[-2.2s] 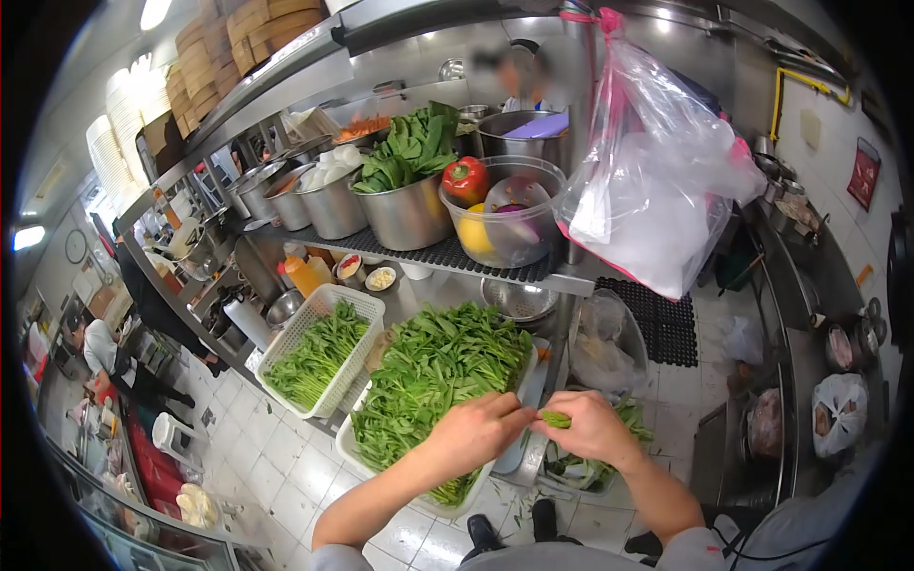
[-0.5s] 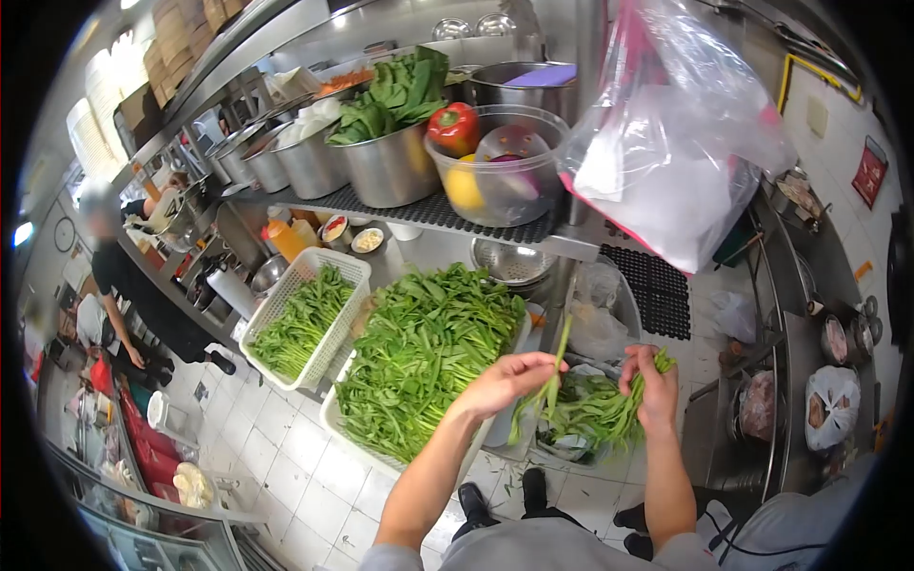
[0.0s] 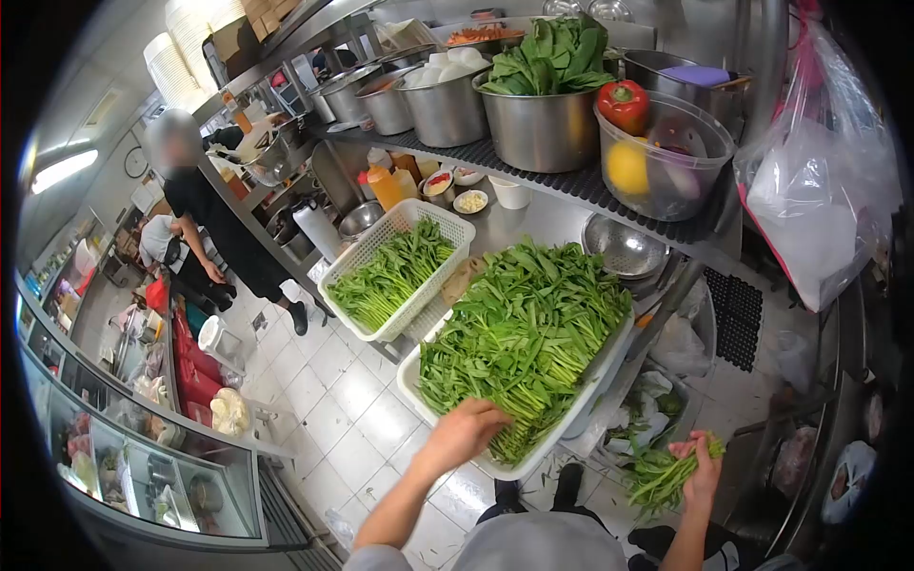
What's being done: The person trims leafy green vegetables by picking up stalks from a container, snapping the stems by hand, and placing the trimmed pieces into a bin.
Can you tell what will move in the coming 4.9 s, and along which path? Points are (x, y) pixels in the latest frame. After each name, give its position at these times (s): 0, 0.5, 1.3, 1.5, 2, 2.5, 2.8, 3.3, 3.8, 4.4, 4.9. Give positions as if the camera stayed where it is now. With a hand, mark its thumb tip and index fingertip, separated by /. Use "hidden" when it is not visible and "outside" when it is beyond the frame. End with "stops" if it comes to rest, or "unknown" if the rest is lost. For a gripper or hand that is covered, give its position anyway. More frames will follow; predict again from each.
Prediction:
bunch of leafy green stalks: (671, 468) (665, 474) (721, 430) (705, 435) (671, 441) (665, 444) (667, 444) (653, 443) (647, 451) (651, 461) (632, 453)
loose clump of leafy greens: hidden hidden hidden hidden hidden hidden hidden (480, 393) (481, 395) (484, 354) (469, 392)
left hand: (500, 432)/(509, 420) (482, 410)/(490, 400) (490, 432)/(512, 412) (491, 428)/(506, 409) (491, 434)/(504, 424) (494, 432)/(510, 412) (489, 383)/(491, 364) (497, 431)/(534, 403) (490, 439)/(535, 395) (464, 383)/(476, 312) (483, 363)/(486, 351)
right hand: (703, 436)/(695, 436) (691, 438)/(685, 438) (691, 403)/(708, 383) (696, 406)/(706, 395) (660, 416)/(668, 406) (656, 421)/(663, 410) (659, 421)/(664, 411) (642, 420)/(645, 408) (633, 428)/(636, 418) (641, 434)/(643, 425) (608, 434)/(613, 420)

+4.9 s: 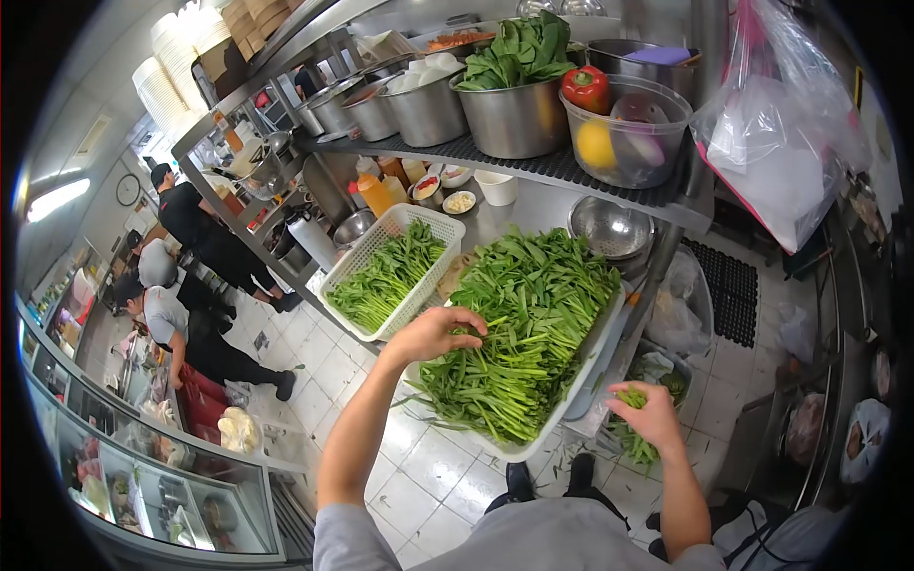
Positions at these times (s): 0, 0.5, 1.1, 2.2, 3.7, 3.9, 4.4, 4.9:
bunch of leafy green stalks: (636, 423) (590, 374) (601, 297) (716, 363) (743, 364) (734, 361) (692, 411) (646, 455)
single leafy green stalk: hidden (498, 324) (553, 279) (678, 344) (712, 325) (711, 344) hidden hidden
left hand: (480, 346)/(483, 335) (488, 328)/(495, 310) (542, 297)/(547, 276) (652, 341)/(669, 322) (720, 318)/(725, 316) (718, 327)/(722, 326) unknown
right hand: (609, 405)/(613, 392) (552, 351)/(554, 342) (553, 260)/(558, 262) (678, 350)/(680, 335) (755, 312)/(749, 314) (740, 317)/(736, 318) unknown

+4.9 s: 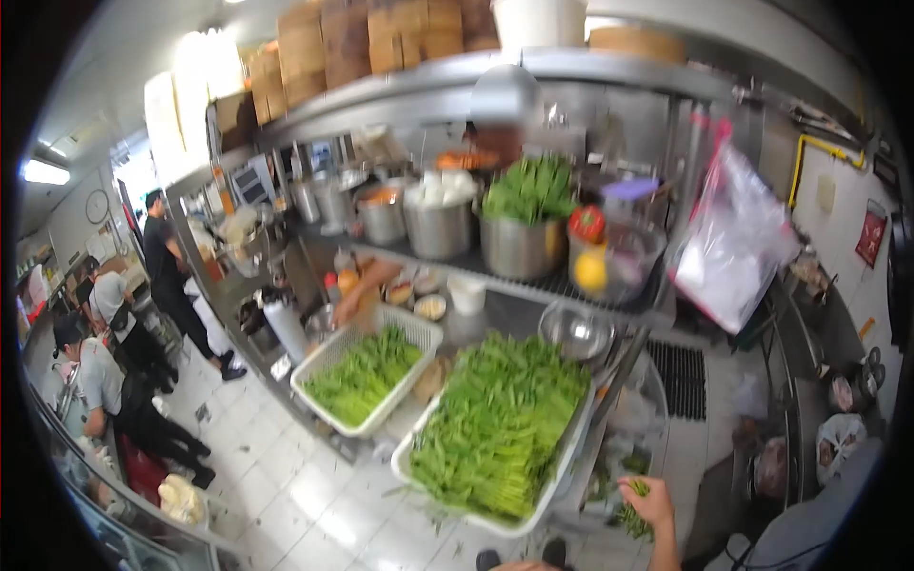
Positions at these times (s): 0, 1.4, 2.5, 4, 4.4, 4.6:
bunch of leafy green stalks: (636, 508) (660, 480) (661, 519) (688, 483) (684, 489) (688, 480)
left hand: outside (506, 402)/(505, 384) (504, 425)/(504, 414) (653, 481)/(651, 473) (652, 451)/(654, 448) (651, 436)/(654, 429)
right hand: (612, 501)/(609, 488) (664, 450)/(661, 441) (664, 492)/(660, 490) (657, 485)/(659, 477) (671, 464)/(668, 462) (689, 449)/(684, 451)

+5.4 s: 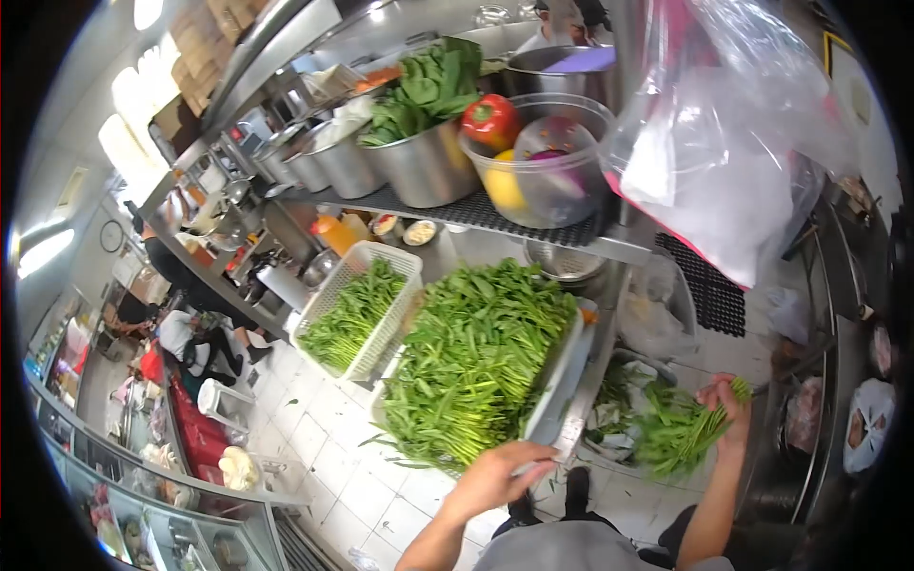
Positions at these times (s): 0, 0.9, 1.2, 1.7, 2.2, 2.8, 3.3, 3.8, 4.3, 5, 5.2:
bunch of leafy green stalks: (688, 425) (665, 427) (606, 411) (646, 465) (680, 454) (696, 460) (595, 444) (658, 444) (576, 425) (617, 441) (650, 467)
single leafy green stalk: hidden (361, 343) (477, 382) (619, 452) (653, 456) hidden hidden hidden hidden hidden hidden
single leafy green stalk: hidden hidden hidden hidden hidden hidden hidden hidden (536, 408) (595, 410) hidden
left hand: (549, 466)/(552, 452) (315, 322)/(323, 311) (451, 354)/(457, 339) (606, 456)/(612, 442) (639, 452)/(636, 443) (469, 383)/(467, 369) (528, 392)/(535, 386) (454, 364)/(453, 356) (529, 403)/(542, 395) (567, 406)/(579, 389) (605, 397)/(619, 381)
right hand: (720, 383)/(713, 379) (663, 387)/(662, 382) (543, 414)/(548, 395) (619, 458)/(624, 447) (645, 464)/(653, 454) (707, 419)/(707, 421) (573, 423)/(581, 404) (649, 411)/(663, 394) (570, 386)/(569, 376) (597, 414)/(607, 405) (631, 440)/(637, 436)

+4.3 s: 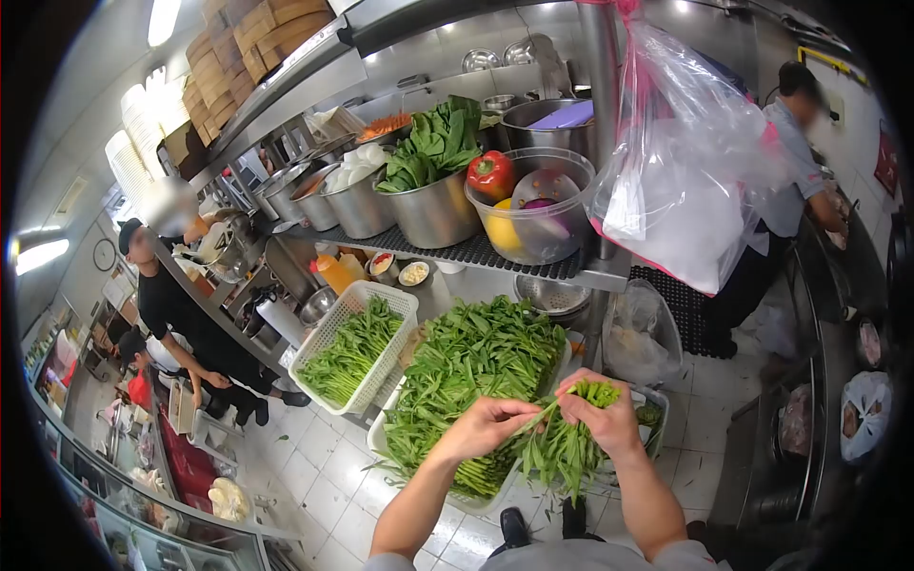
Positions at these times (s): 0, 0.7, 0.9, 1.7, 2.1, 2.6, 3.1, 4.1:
bunch of leafy green stalks: (571, 433) (609, 449) (643, 474) (646, 454) (608, 417) (597, 411) (680, 444) (724, 431)
single leafy green stalk: (534, 421) (587, 422) hidden hidden hidden hidden hidden hidden
single leafy green stalk: hidden hidden hidden (405, 372) (439, 363) (559, 382) (660, 415) hidden
left hand: (527, 418)/(538, 411) (561, 419)/(572, 403) (595, 410)/(608, 396) (384, 346)/(387, 339) (392, 347)/(401, 334) (546, 378)/(554, 361) (634, 401)/(648, 384) (639, 443)/(642, 420)
right hand: (564, 398)/(562, 390) (589, 426)/(598, 419) (623, 451)/(628, 448) (654, 422)/(655, 413) (587, 396)/(588, 386) (555, 384)/(561, 379) (658, 416)/(661, 420) (745, 389)/(740, 396)

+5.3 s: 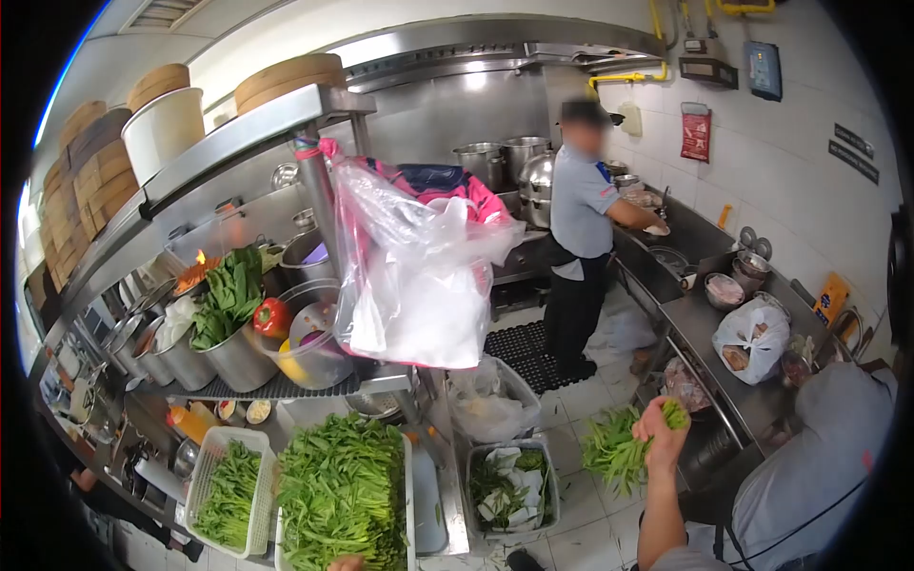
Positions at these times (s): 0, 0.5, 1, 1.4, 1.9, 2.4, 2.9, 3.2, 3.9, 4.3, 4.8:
bunch of leafy green stalks: (631, 440) (603, 473) (578, 498) (587, 526) (593, 548) (553, 520) (519, 513) (495, 510) (449, 525) (521, 521) (543, 497)
single leafy green stalk: hidden hidden hidden hidden hidden hidden (336, 516) (300, 490) (397, 499) (489, 503) (518, 499)

